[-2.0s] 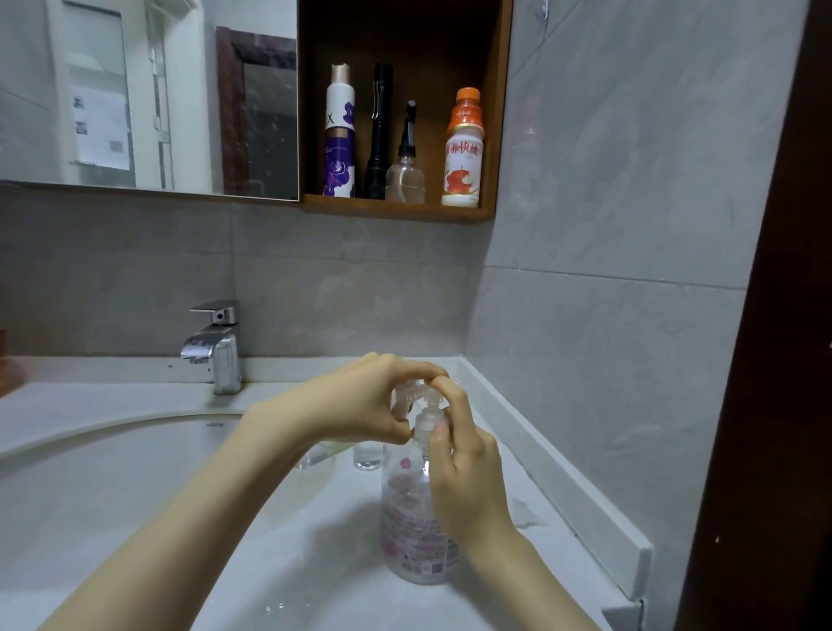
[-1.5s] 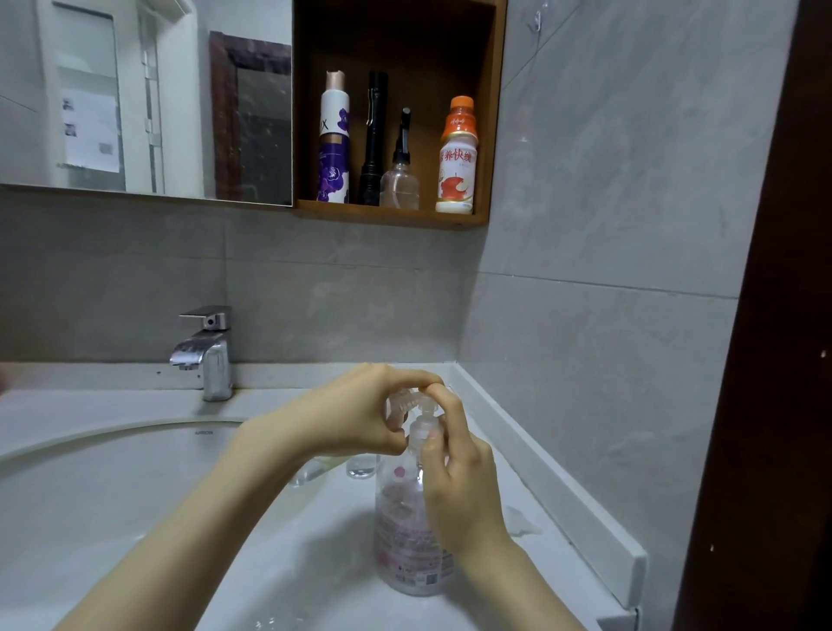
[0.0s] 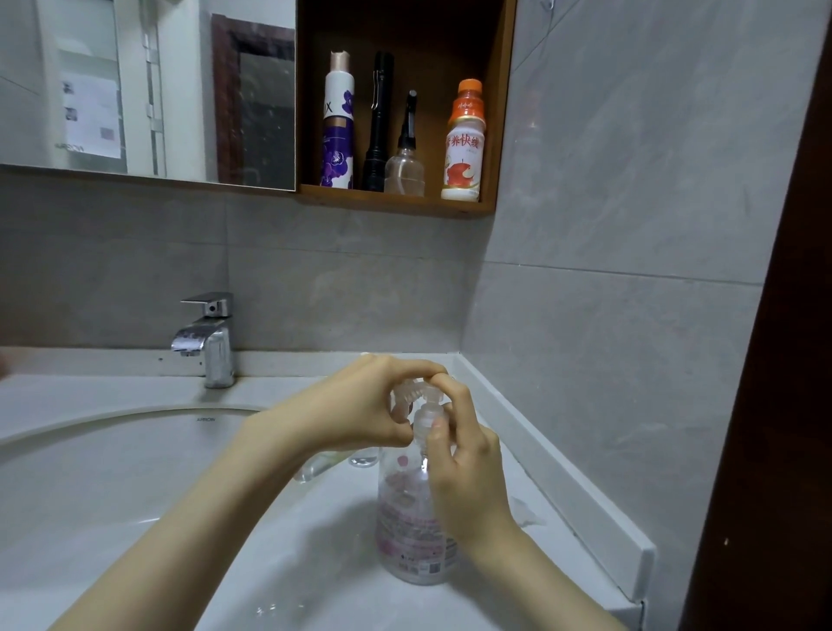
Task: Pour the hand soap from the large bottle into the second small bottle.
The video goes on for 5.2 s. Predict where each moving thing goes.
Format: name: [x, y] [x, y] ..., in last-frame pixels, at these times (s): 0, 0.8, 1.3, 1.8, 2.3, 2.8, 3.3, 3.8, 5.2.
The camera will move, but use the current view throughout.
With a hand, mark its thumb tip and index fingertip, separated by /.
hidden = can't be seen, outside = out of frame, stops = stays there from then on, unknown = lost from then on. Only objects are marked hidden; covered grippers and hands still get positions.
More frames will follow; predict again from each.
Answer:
right hand: [433, 415]/[416, 376] [433, 415]/[413, 369] [436, 418]/[414, 369] [432, 418]/[417, 396] [431, 415]/[413, 372] [429, 415]/[415, 390] [435, 423]/[414, 372] [431, 415]/[414, 376] [430, 414]/[416, 395]

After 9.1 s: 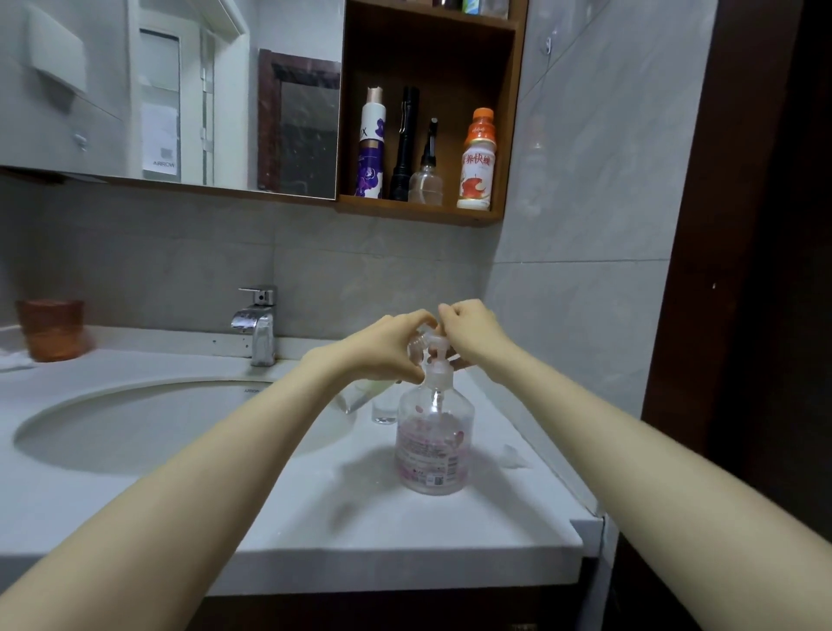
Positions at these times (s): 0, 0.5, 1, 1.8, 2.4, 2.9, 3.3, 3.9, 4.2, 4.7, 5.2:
left hand: [417, 372]/[441, 328] [415, 374]/[434, 338] [419, 379]/[438, 342] [411, 372]/[429, 346] [418, 366]/[429, 342] [418, 375]/[432, 350] [417, 369]/[428, 347] [414, 376]/[431, 350] [417, 375]/[425, 356] [416, 371]/[425, 353] [415, 377]/[438, 351]
right hand: [446, 308]/[437, 334] [430, 346]/[418, 346] [437, 350]/[429, 350] [422, 336]/[406, 342] [416, 358]/[404, 355] [417, 364]/[406, 361] [417, 358]/[407, 356] [411, 361]/[396, 362] [416, 359]/[408, 359] [416, 359]/[392, 358] [421, 356]/[403, 366]

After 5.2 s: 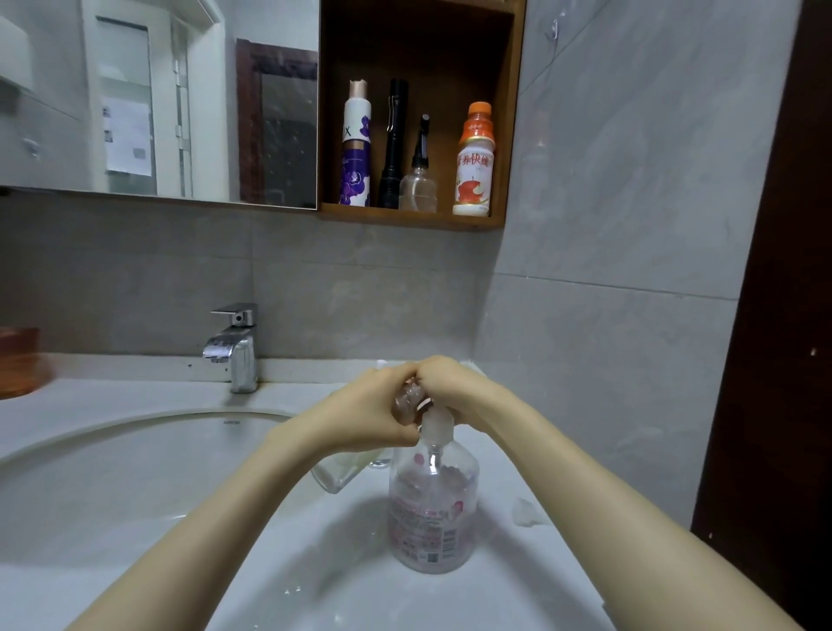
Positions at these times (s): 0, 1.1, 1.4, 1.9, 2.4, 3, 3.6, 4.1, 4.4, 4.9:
left hand: [412, 428]/[439, 398] [415, 427]/[431, 403] [415, 427]/[420, 402] [418, 423]/[432, 401] [416, 422]/[436, 404] [418, 416]/[436, 400] [413, 423]/[442, 405] [413, 419]/[430, 401] [414, 418]/[427, 402] [413, 428]/[435, 407]
right hand: [418, 396]/[398, 410] [407, 384]/[401, 384] [413, 387]/[404, 392] [414, 394]/[403, 398] [414, 383]/[404, 383] [423, 394]/[404, 400] stops

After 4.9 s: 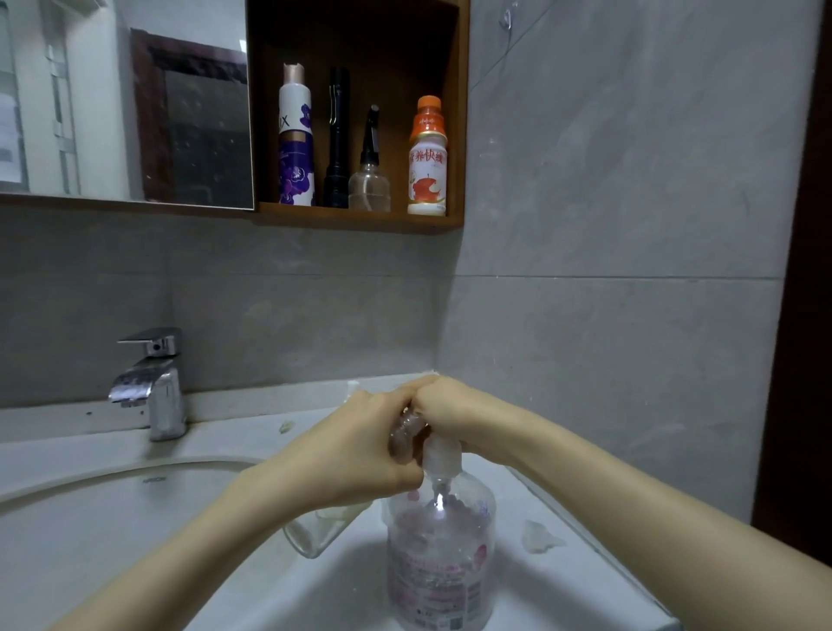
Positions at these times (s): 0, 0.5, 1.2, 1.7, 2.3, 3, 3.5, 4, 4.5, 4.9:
left hand: [412, 461]/[440, 432] [410, 451]/[430, 427] [410, 454]/[437, 425] [411, 451]/[433, 422] [405, 463]/[443, 426] [406, 454]/[427, 427] [402, 465]/[430, 423] [405, 445]/[427, 421] [407, 444]/[417, 405] [412, 463]/[423, 415]
right hand: [413, 424]/[392, 434] [414, 409]/[386, 425] [417, 415]/[386, 429] [417, 411]/[386, 426] [414, 424]/[392, 435] [418, 413]/[388, 426] [414, 423]/[388, 431] [425, 415]/[389, 423] [408, 387]/[376, 400] [409, 419]/[387, 421]

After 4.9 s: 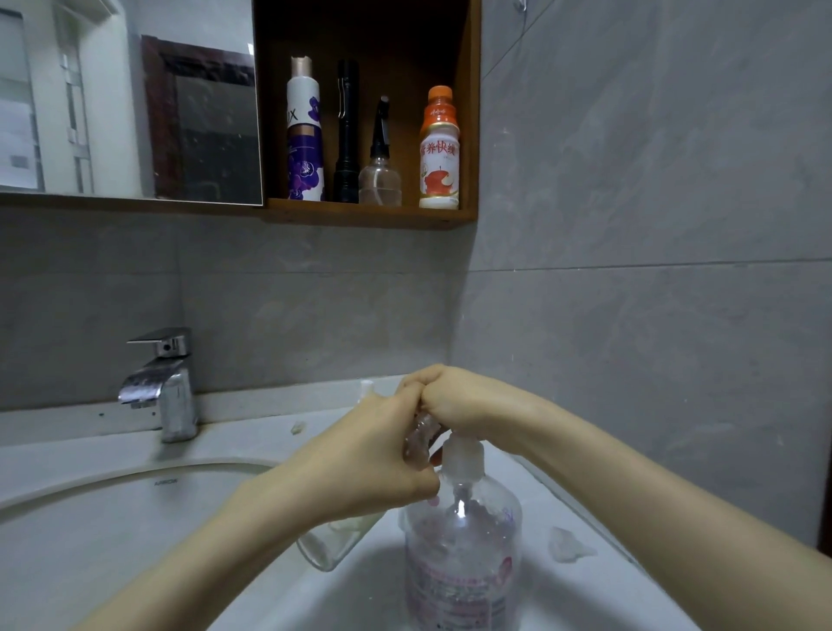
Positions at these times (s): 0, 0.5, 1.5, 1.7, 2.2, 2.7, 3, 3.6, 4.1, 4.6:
small clear bottle: [361, 507] [357, 499] [368, 499] [365, 493] [363, 503] [362, 495] [361, 498] [362, 503] [385, 491] [387, 490]
left hand: [432, 471]/[442, 419] [424, 453]/[441, 405] [465, 488]/[468, 383] [453, 472]/[461, 378] [455, 486]/[462, 388] [452, 481]/[461, 377] [452, 486]/[463, 376] [461, 502]/[462, 391] [460, 475]/[469, 375] [460, 497]/[464, 394]
right hand: [427, 424]/[404, 426] [432, 407]/[401, 419] [428, 410]/[401, 422] [427, 407]/[399, 413] [420, 428]/[395, 432] [430, 407]/[399, 417] [425, 406]/[395, 413] [419, 417]/[397, 422] [439, 383]/[420, 390] [442, 382]/[418, 420]

